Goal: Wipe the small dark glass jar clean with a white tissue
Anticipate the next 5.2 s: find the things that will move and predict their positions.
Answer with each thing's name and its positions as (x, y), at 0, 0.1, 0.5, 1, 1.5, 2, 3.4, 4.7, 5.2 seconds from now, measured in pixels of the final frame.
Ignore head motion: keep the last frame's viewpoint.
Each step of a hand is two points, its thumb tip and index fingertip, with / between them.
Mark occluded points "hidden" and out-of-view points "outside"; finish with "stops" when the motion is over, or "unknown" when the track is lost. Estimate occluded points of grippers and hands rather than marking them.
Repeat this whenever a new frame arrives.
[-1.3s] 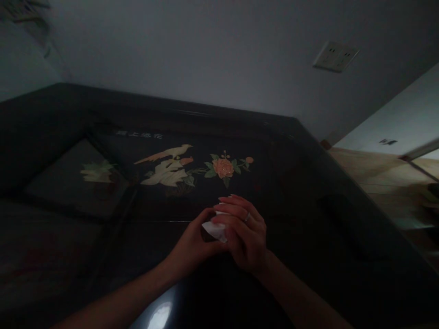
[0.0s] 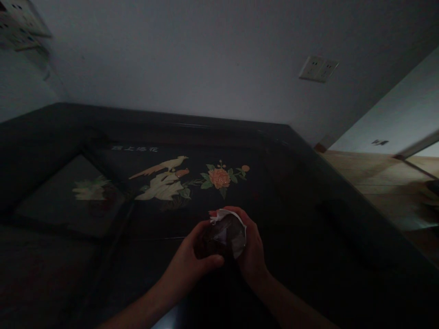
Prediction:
small dark glass jar: (218, 239) (214, 242) (203, 244) (215, 242) (210, 248) (209, 247) (221, 241) (215, 223) (206, 220)
white tissue: (233, 227) (233, 233) (216, 236) (234, 235) (226, 238) (222, 239) (236, 231) (236, 228) (228, 230)
left hand: (227, 258)/(217, 224) (226, 258)/(219, 224) (226, 256)/(218, 228) (225, 261)/(219, 228) (228, 263)/(222, 228) (228, 263)/(222, 230) (225, 263)/(219, 225) (211, 234)/(200, 223) (210, 227)/(213, 213)
right hand: (242, 212)/(222, 214) (240, 218)/(221, 216) (228, 231)/(209, 227) (238, 218)/(218, 216) (235, 223)/(216, 229) (232, 236)/(213, 227) (241, 210)/(220, 218) (246, 208)/(235, 203) (236, 216)/(226, 203)

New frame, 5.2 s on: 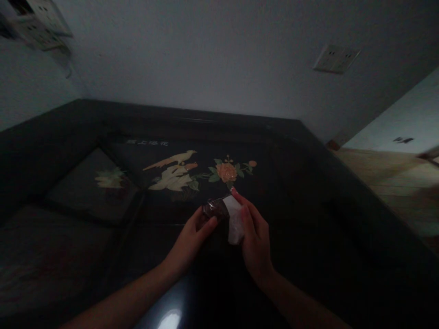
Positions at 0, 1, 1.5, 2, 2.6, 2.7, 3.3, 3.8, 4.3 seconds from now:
small dark glass jar: (215, 209) (219, 215) (218, 219) (220, 219) (219, 227) (224, 225) (215, 226) (225, 208) (224, 220)
white tissue: (235, 218) (239, 217) (231, 218) (234, 222) (233, 222) (238, 225) (223, 219) (250, 207) (242, 222)
left hand: (218, 215)/(220, 203) (217, 217)/(225, 208) (226, 225)/(230, 214) (228, 228)/(232, 214) (230, 237)/(231, 214) (229, 234)/(232, 213) (230, 232)/(231, 216) (214, 208)/(231, 209) (227, 236)/(223, 208)
right hand: (243, 206)/(234, 194) (248, 205)/(236, 191) (240, 210)/(226, 196) (239, 208)/(225, 206) (238, 215)/(222, 214) (245, 207)/(227, 208) (232, 217)/(218, 212) (259, 188)/(244, 187) (247, 206)/(231, 196)

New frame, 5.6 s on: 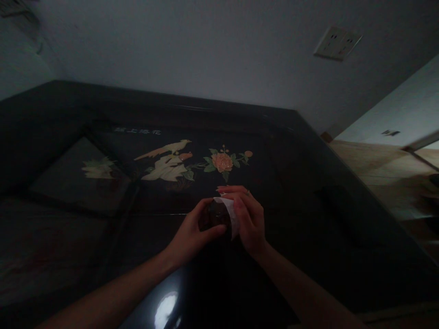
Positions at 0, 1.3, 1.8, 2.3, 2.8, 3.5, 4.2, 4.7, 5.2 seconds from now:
small dark glass jar: (214, 216) (207, 213) (224, 214) (211, 210) (222, 210) (222, 212) (219, 210) (207, 208) (220, 214)
white tissue: (230, 212) (217, 208) (240, 206) (224, 208) (234, 203) (237, 204) (236, 201) (223, 205) (234, 201)
left hand: (228, 225)/(222, 203) (225, 220)/(218, 198) (229, 228)/(223, 202) (225, 221)/(217, 197) (228, 229)/(219, 196) (229, 231)/(221, 199) (227, 227)/(219, 197) (223, 217)/(216, 194) (229, 230)/(223, 199)
right hand: (236, 198)/(219, 201) (226, 207)/(212, 202) (241, 189)/(221, 194) (230, 203)/(219, 193) (242, 192)/(226, 189) (243, 190)/(225, 189) (237, 188)/(221, 188) (227, 207)/(226, 182) (240, 190)/(223, 187)

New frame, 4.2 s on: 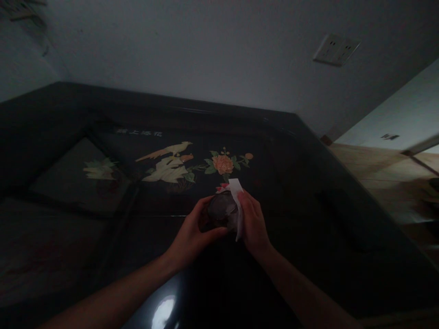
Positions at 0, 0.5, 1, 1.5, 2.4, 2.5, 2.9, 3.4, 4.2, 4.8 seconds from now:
small dark glass jar: (220, 212) (208, 210) (221, 216) (217, 214) (222, 216) (224, 216) (206, 216) (225, 215) (225, 217) (213, 217)
white tissue: (237, 203) (225, 207) (235, 203) (233, 210) (239, 205) (239, 203) (217, 213) (240, 206) (241, 207) (228, 217)
left hand: (228, 229)/(220, 199) (225, 219)/(217, 196) (230, 231)/(224, 201) (227, 225)/(221, 200) (229, 227)/(225, 203) (227, 224)/(224, 202) (227, 222)/(223, 203) (228, 227)/(224, 202) (229, 229)/(225, 203) (228, 224)/(222, 199)
right hand: (238, 190)/(222, 189) (228, 209)/(228, 184) (242, 192)/(225, 189) (239, 198)/(223, 188) (240, 193)/(225, 195) (239, 193)/(225, 196) (225, 213)/(211, 201) (241, 192)/(223, 195) (245, 192)/(227, 200) (236, 203)/(218, 204)

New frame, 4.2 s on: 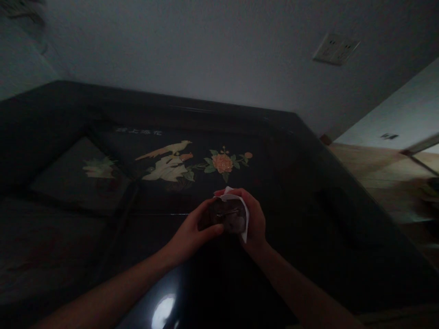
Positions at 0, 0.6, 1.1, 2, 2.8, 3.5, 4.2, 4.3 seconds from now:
small dark glass jar: (224, 215) (212, 215) (209, 215) (205, 217) (205, 215) (223, 207) (220, 203) (219, 203)
white tissue: (239, 206) (227, 215) (222, 213) (214, 215) (217, 213) (243, 195) (233, 210) (232, 211)
left hand: (228, 227)/(224, 201) (226, 222)/(221, 198) (226, 223)/(221, 197) (226, 227)/(222, 199) (225, 224)/(221, 199) (222, 218)/(219, 195) (213, 207)/(209, 191) (213, 209)/(206, 193)
right hand: (244, 190)/(226, 199) (235, 201)/(217, 202) (230, 205)/(214, 202) (222, 213)/(208, 207) (225, 211)/(211, 203) (245, 180)/(230, 184) (240, 193)/(227, 182) (241, 195)/(229, 183)

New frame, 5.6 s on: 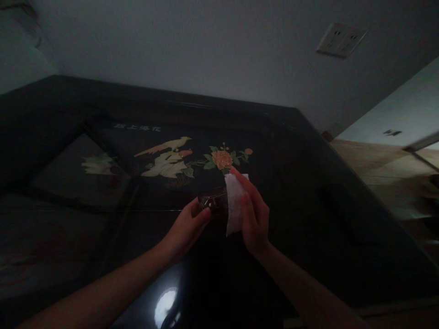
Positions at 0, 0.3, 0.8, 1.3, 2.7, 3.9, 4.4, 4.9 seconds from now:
small dark glass jar: (214, 205) (214, 208) (208, 210) (225, 210) (213, 214) (226, 212) (211, 216) (220, 215)
white tissue: (234, 203) (230, 202) (221, 204) (238, 199) (225, 209) (237, 198) (221, 210) (235, 207)
left hand: (215, 208)/(221, 196) (221, 220)/(221, 192) (226, 223)/(218, 194) (225, 230)/(226, 197) (230, 228)/(228, 205) (227, 232)/(228, 202) (229, 229)/(228, 206) (228, 237)/(227, 205)
right hand: (242, 194)/(235, 173) (236, 201)/(222, 183) (222, 208)/(214, 190) (242, 183)/(220, 187) (228, 202)/(213, 197) (239, 187)/(222, 192) (228, 205)/(213, 200) (237, 193)/(221, 192)

